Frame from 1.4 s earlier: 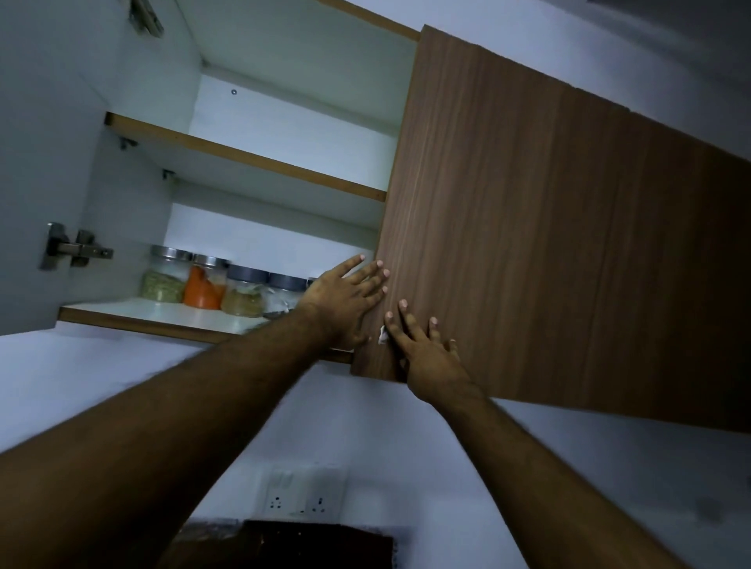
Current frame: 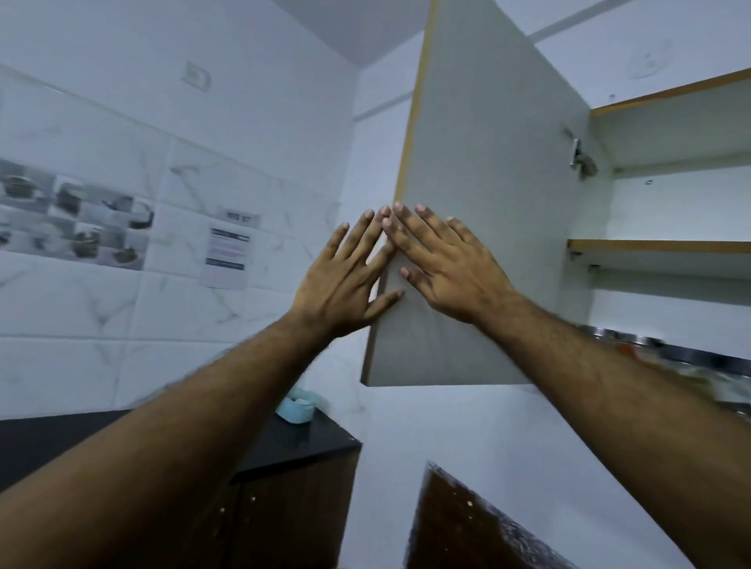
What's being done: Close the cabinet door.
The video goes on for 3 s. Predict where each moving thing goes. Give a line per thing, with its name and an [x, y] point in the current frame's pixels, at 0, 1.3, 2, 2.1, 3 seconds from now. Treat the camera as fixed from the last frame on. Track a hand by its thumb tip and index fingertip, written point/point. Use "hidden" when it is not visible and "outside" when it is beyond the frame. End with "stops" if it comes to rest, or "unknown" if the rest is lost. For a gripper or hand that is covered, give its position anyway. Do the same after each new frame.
wood-grain cabinet door with white inner face: [487, 199] [705, 211] [697, 241] [689, 245] [663, 259]
left hand: [399, 286]/[389, 225] outside outside outside outside
right hand: [407, 268]/[396, 222] outside outside outside outside

